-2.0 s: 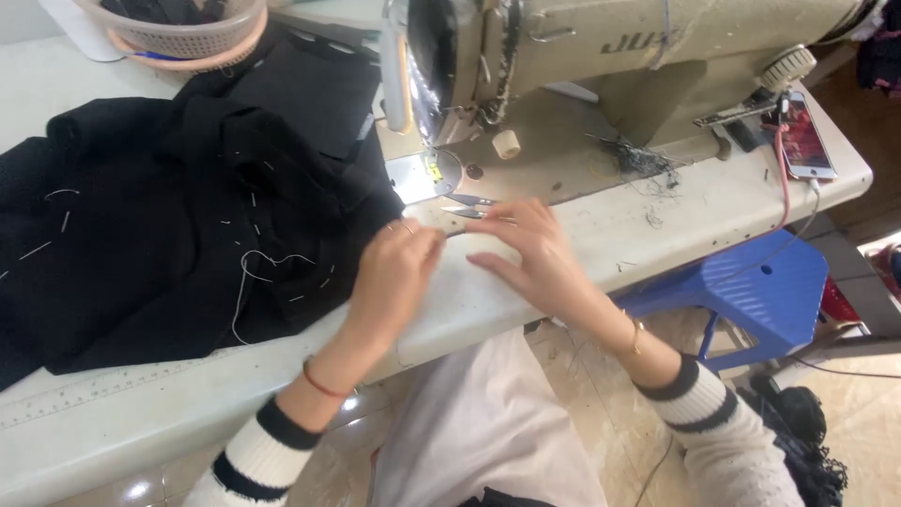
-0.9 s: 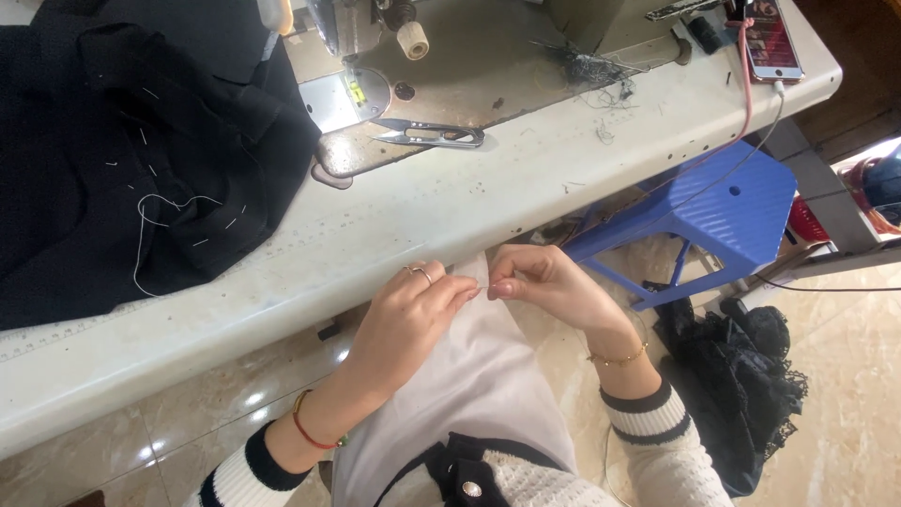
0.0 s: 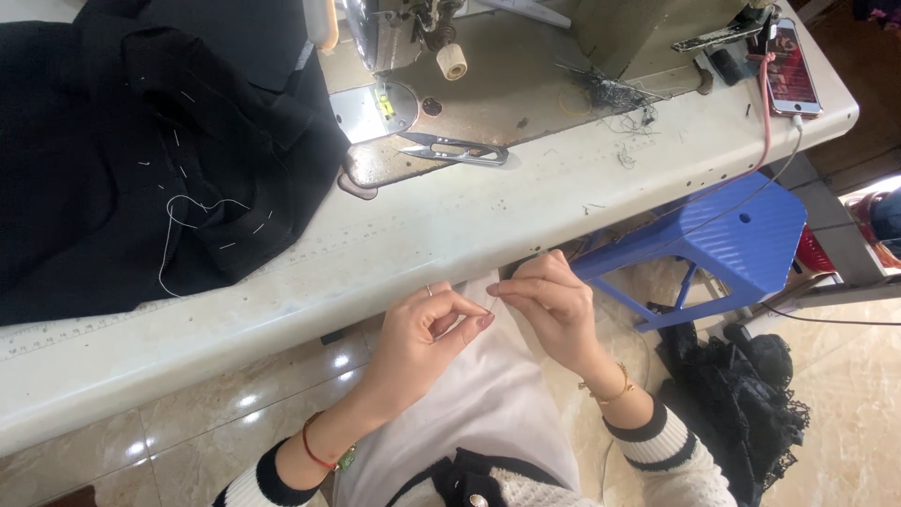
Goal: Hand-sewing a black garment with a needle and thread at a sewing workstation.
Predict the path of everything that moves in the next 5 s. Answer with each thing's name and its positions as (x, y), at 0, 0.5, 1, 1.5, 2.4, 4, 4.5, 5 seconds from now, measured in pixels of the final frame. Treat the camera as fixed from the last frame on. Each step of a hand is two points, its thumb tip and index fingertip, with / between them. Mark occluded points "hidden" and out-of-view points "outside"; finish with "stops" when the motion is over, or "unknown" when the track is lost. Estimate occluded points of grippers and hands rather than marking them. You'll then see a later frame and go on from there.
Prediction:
length of black thread: (496, 299) (486, 301) (486, 296) (486, 301) (373, 258) (416, 248) (368, 226) (312, 200)
left hand: (486, 321)/(483, 320) (486, 320)/(486, 314) (475, 302)/(476, 301) (475, 300)/(471, 304) (323, 167)/(356, 168) outside unknown
right hand: (499, 293)/(495, 291) (487, 294)/(492, 300) (485, 292)/(501, 302) (477, 314)/(501, 321) (562, 256)/(592, 259) (584, 317)/(576, 319) (416, 213)/(397, 200) (359, 205)/(331, 209)

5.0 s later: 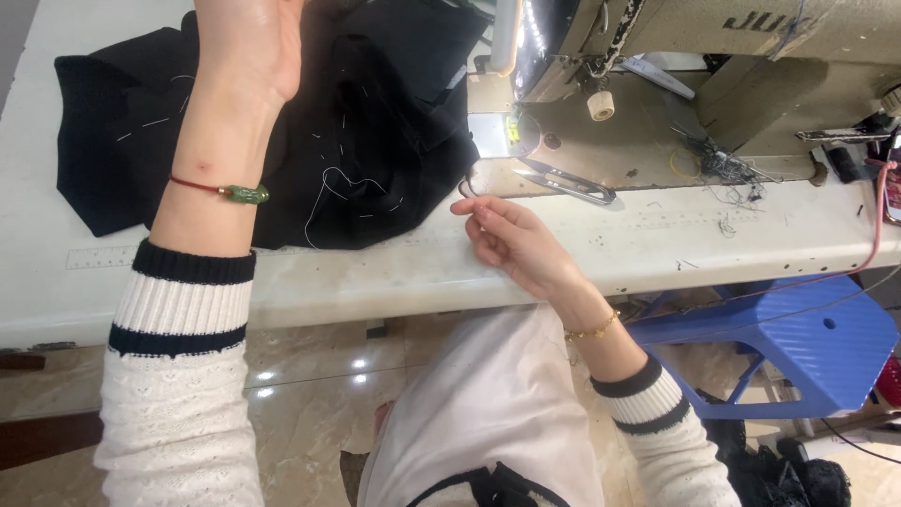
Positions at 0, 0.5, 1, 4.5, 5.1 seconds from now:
length of black thread: (443, 197) (457, 212) (473, 203) (531, 233) (413, 288)
left hand: outside/(219, 5) (272, 117)/(257, 130) (283, 124)/(272, 136) (347, 116)/(368, 88) (566, 348)/(578, 286)
right hand: (479, 211)/(453, 209) (490, 224)/(465, 222) (490, 222)/(484, 213) (672, 301)/(662, 292) (572, 347)/(568, 354)

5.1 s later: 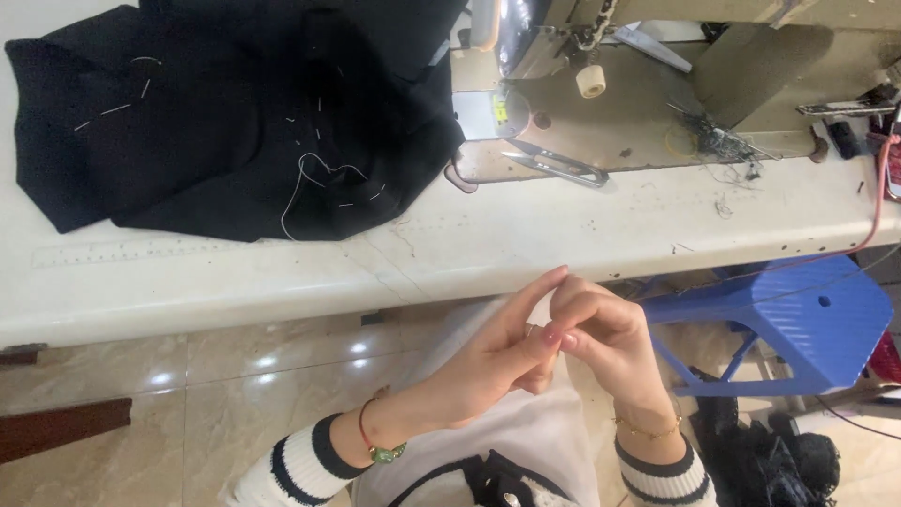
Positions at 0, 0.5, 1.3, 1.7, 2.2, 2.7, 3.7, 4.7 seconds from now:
hand-sewing needle: (560, 335) hidden hidden (748, 130) (767, 167) hidden hidden hidden
length of black thread: (394, 275) (390, 258) (597, 298) (662, 224) (585, 230) (569, 282) (581, 264) (604, 272)
left hand: (553, 333)/(566, 268) (539, 349)/(542, 274) (486, 308)/(504, 290) (621, 252)/(649, 244) (465, 249)/(496, 217) (464, 228)/(439, 270) (415, 238)/(411, 280) (443, 221)/(434, 243)
right hand: (559, 332)/(556, 339) (624, 305)/(621, 303) (850, 282)/(854, 280) (742, 145)/(736, 145) (778, 182)/(763, 185) (759, 286)/(749, 299) (789, 280)/(778, 279) (851, 311)/(839, 318)

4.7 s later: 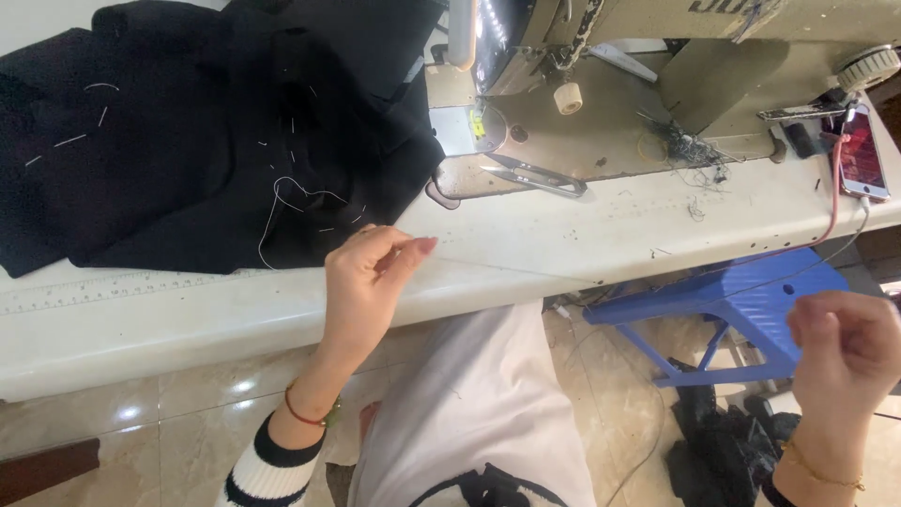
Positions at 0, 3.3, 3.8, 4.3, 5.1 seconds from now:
black garment: (232, 138) (232, 138) (232, 138) (240, 131) (275, 217)
length of black thread: (591, 283) (494, 268) (549, 265) (583, 263) hidden
left hand: (430, 243)/(421, 265) (289, 223)/(268, 276) (318, 171)/(309, 170) (372, 120)/(351, 119) (446, 288)/(428, 255)

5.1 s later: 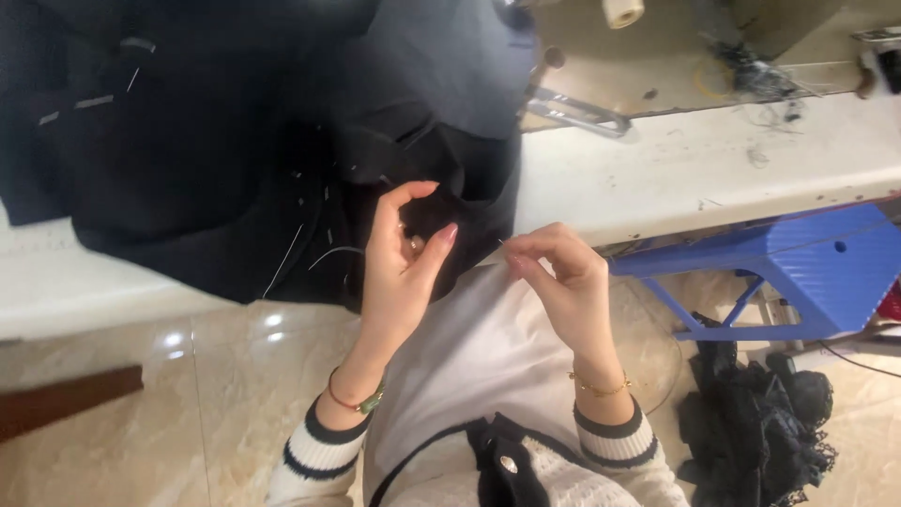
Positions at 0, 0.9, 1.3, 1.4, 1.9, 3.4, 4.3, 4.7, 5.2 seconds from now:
black garment: (275, 148) (266, 135) stops
hand-sewing needle: (503, 244) (471, 233) (470, 235) (472, 234) (476, 239) hidden (489, 248) (484, 245) (477, 242)
length of black thread: hidden (661, 390) (666, 393) (667, 394) (676, 388) (571, 224) (591, 233) (600, 236) (561, 240)
left hand: (453, 229)/(433, 191) (456, 240)/(446, 203) (454, 241)/(445, 205) (454, 243)/(445, 209) (466, 244)/(459, 209) (441, 245)/(429, 213) (451, 238)/(438, 205) (443, 234)/(430, 203) (443, 234)/(432, 199)
right hand: (514, 256)/(509, 242) (484, 240)/(477, 229) (489, 242)/(478, 233) (490, 242)/(478, 234) (485, 245)/(480, 236) (688, 209)/(685, 203) (491, 255)/(500, 244) (726, 239)/(716, 241) (654, 265)/(649, 241)

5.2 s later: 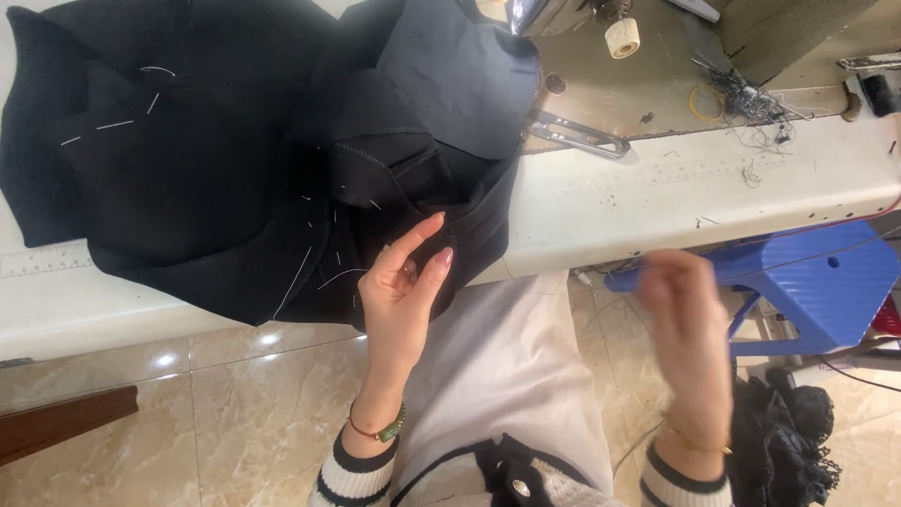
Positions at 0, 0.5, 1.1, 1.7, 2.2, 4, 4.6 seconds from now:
black garment: (282, 158) (281, 162) (282, 162) (282, 161) (274, 159) (266, 164) (291, 194)
hand-sewing needle: (483, 263) (476, 259) (479, 258) (481, 258) (478, 254) hidden (515, 272)
left hand: (450, 255)/(439, 222) (459, 262)/(447, 230) (462, 265)/(452, 233) (463, 269)/(453, 238) (461, 269)/(451, 236) (455, 263)/(433, 220) (473, 257)/(460, 211)
right hand: (653, 285)/(649, 261) (491, 267)/(485, 260) (491, 261)/(485, 257) (495, 261)/(489, 259) (487, 256)/(491, 243) unknown

